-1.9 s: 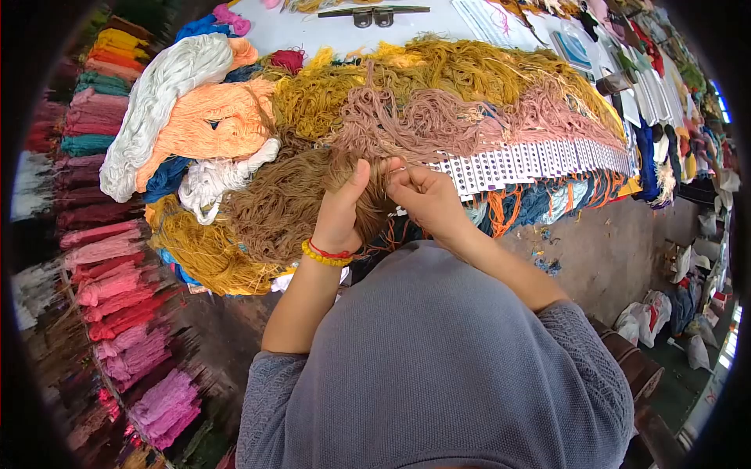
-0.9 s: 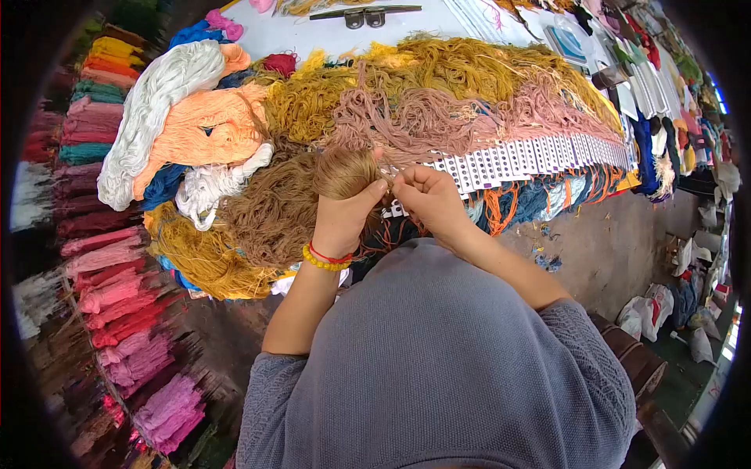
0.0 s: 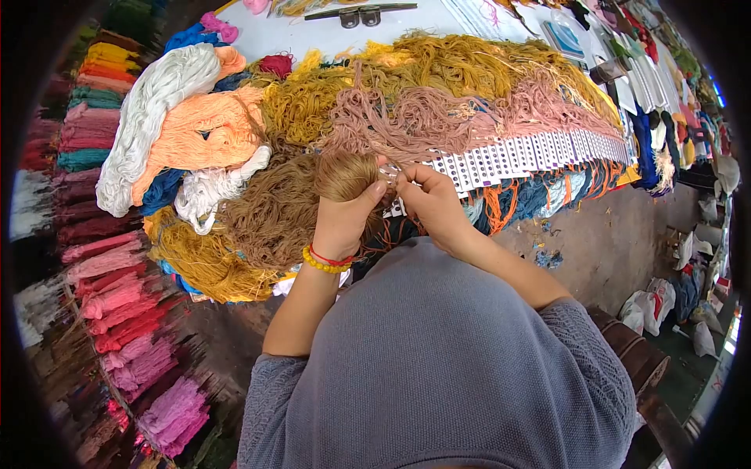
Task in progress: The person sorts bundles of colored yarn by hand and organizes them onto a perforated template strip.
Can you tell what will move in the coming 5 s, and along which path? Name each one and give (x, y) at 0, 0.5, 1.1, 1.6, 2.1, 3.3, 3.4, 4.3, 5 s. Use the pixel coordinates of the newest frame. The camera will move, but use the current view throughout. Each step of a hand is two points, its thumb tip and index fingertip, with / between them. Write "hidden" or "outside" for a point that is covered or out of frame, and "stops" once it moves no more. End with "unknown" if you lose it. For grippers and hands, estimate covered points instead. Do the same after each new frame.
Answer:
left hand: (382, 184)/(379, 161) (380, 187)/(377, 161) (374, 184)/(372, 159) (383, 183)/(379, 159) (350, 175)/(379, 172) (347, 169)/(368, 166) (344, 168)/(370, 166) (367, 180)/(367, 154) (367, 179)/(371, 162)
right hand: (397, 181)/(397, 189) (396, 184)/(394, 192) (402, 179)/(398, 188) (400, 181)/(395, 190) (420, 156)/(398, 164) (399, 175)/(378, 174) (380, 184)/(371, 174) (375, 192)/(377, 195) (384, 186)/(386, 189)

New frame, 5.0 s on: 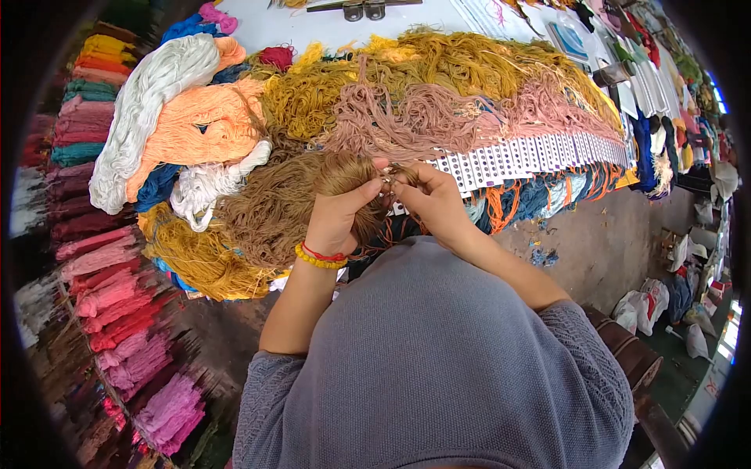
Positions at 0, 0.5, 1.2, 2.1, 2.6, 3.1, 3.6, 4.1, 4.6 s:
large brown yarn bundle: (291, 199) (293, 198) (294, 195) (295, 192) (266, 201) (291, 192) (302, 196) stops
thin brown yarn skein: hidden hidden hidden hidden (449, 143) (486, 135) (478, 154) (485, 154) (477, 156)
left hand: (378, 181)/(382, 163) (379, 180)/(383, 162) (383, 176)/(383, 159) (364, 177)/(380, 168) (188, 194)/(189, 196) (365, 180)/(372, 185) (402, 185)/(402, 185) (405, 184)/(404, 183) (393, 188)/(388, 192)
right hand: (394, 187)/(396, 190) (395, 188)/(397, 191) (397, 180)/(394, 184) (410, 171)/(417, 172) (523, 118)/(522, 120) (432, 168)/(432, 169) (412, 186)/(415, 182) (408, 180)/(410, 172) (415, 189)/(419, 178)

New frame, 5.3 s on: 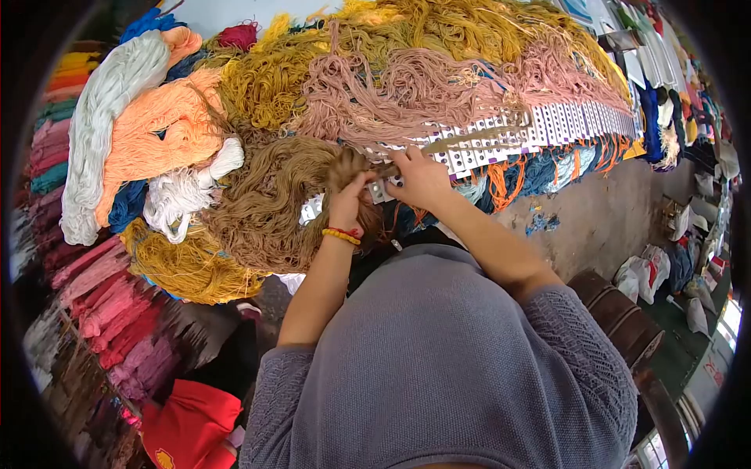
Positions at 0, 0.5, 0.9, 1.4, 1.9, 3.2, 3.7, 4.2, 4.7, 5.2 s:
large brown yarn bundle: (279, 193) (218, 222) (279, 212) (277, 234) (259, 252) (262, 249) (264, 240) (263, 244) (264, 242) (269, 235)
thin brown yarn skein: (464, 140) (317, 176) hidden hidden hidden hidden hidden hidden hidden hidden
left hand: (360, 173)/(371, 175) (143, 201)/(150, 199) (374, 135)/(392, 130) (341, 147)/(405, 153) (365, 190)/(369, 160) (345, 179)/(375, 168) (329, 170)/(388, 161) (368, 200)/(365, 166) (367, 196)/(369, 164) (384, 196)/(370, 152)
right hand: (392, 183)/(397, 158) (394, 184)/(398, 159) (372, 157)/(380, 158) (405, 167)/(396, 166) (391, 201)/(387, 207) (448, 169)/(431, 214) (373, 204)/(374, 200) (385, 205)/(386, 211) (395, 196)/(393, 205) (394, 195)/(396, 205)

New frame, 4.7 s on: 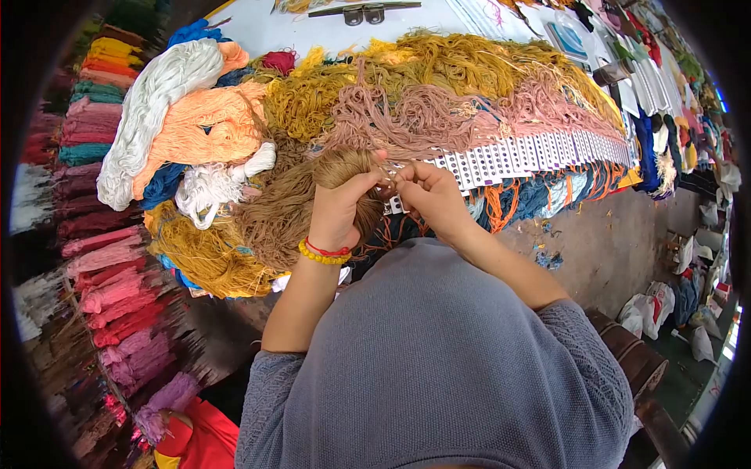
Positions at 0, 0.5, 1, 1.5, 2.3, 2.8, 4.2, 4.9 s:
large brown yarn bundle: (296, 203) (300, 200) (294, 200) (294, 201) (296, 201) (300, 196) (257, 169) (304, 190)
thin brown yarn skein: hidden hidden hidden hidden hidden hidden (524, 141) (484, 154)
left hand: (376, 174)/(380, 155) (389, 178)/(382, 149) (354, 166)/(386, 162) (349, 152)/(389, 156) (377, 164)/(391, 164) (378, 164)/(387, 160) (319, 144)/(319, 152) (411, 177)/(413, 177)
right hand: (397, 181)/(396, 188) (397, 181)/(398, 189) (435, 162)/(416, 160) (382, 183)/(383, 185) (398, 180)/(393, 179) (392, 175)/(389, 181) (483, 147)/(481, 149) (419, 182)/(423, 176)

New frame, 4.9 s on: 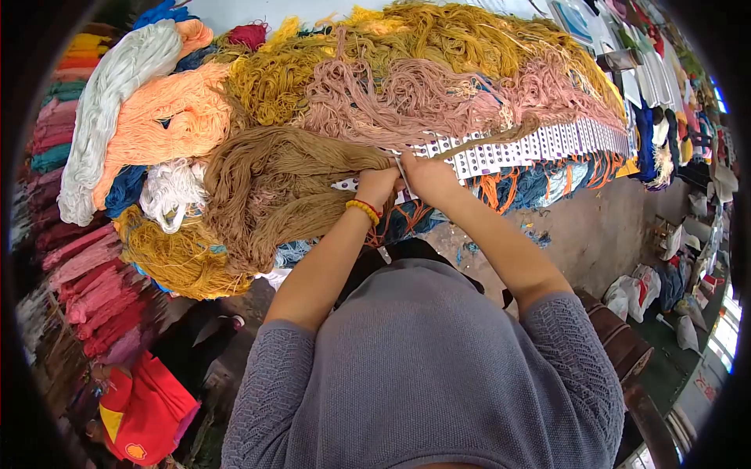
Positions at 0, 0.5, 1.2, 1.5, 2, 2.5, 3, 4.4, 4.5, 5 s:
large brown yarn bundle: (276, 185) (277, 184) (277, 183) (280, 181) (266, 179) (237, 177) (269, 186) (208, 146) (244, 114) (293, 194)
thin brown yarn skein: (483, 141) (486, 140) (477, 141) (477, 142) (343, 171) (357, 166) (357, 166) (357, 166) (357, 166) hidden
left hand: (400, 166)/(401, 165) (396, 167)/(397, 171) (389, 168)/(389, 171) (392, 167)/(403, 166) (248, 186)/(251, 197) (309, 156)/(312, 172) (387, 163)/(385, 171) (154, 52)/(193, 42) (220, 51)/(272, 45) (384, 114)/(440, 128)
right hand: (409, 172)/(414, 165) (406, 165)/(411, 158) (414, 171)/(417, 161) (406, 181)/(409, 168) (398, 183)/(403, 158) (402, 172)/(404, 160) (399, 168)/(401, 161) (461, 58)/(459, 37) (454, 36)/(457, 23) (419, 162)/(416, 160)

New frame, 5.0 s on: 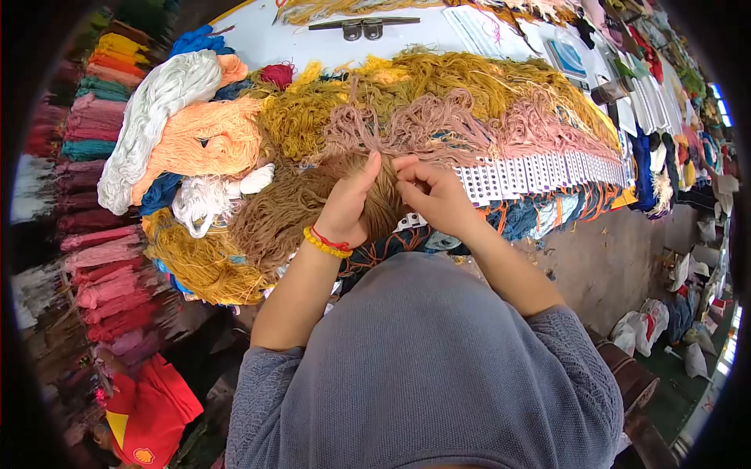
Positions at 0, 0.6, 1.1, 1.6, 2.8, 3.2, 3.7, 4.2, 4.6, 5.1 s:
large brown yarn bundle: (305, 205) (282, 220) (251, 227) (226, 234) (280, 233) (288, 239) (275, 245) (271, 245) (274, 240) (277, 235)
left hand: (371, 152)/(414, 162) (347, 175)/(373, 171) (314, 197)/(320, 176) (278, 199)/(292, 198) (337, 183)/(372, 183) (374, 202)/(386, 195) (358, 209)/(371, 204) (355, 212)/(364, 207) (354, 206)/(364, 204) (359, 203)/(365, 197)
right hand: (399, 188)/(398, 187) (381, 198)/(380, 199) (338, 208)/(338, 210) (327, 211)/(306, 214) (382, 199)/(375, 189) (393, 216)/(390, 217) (385, 220)/(381, 222) (378, 223)/(374, 225) (381, 217)/(380, 216) (375, 221)/(376, 216)

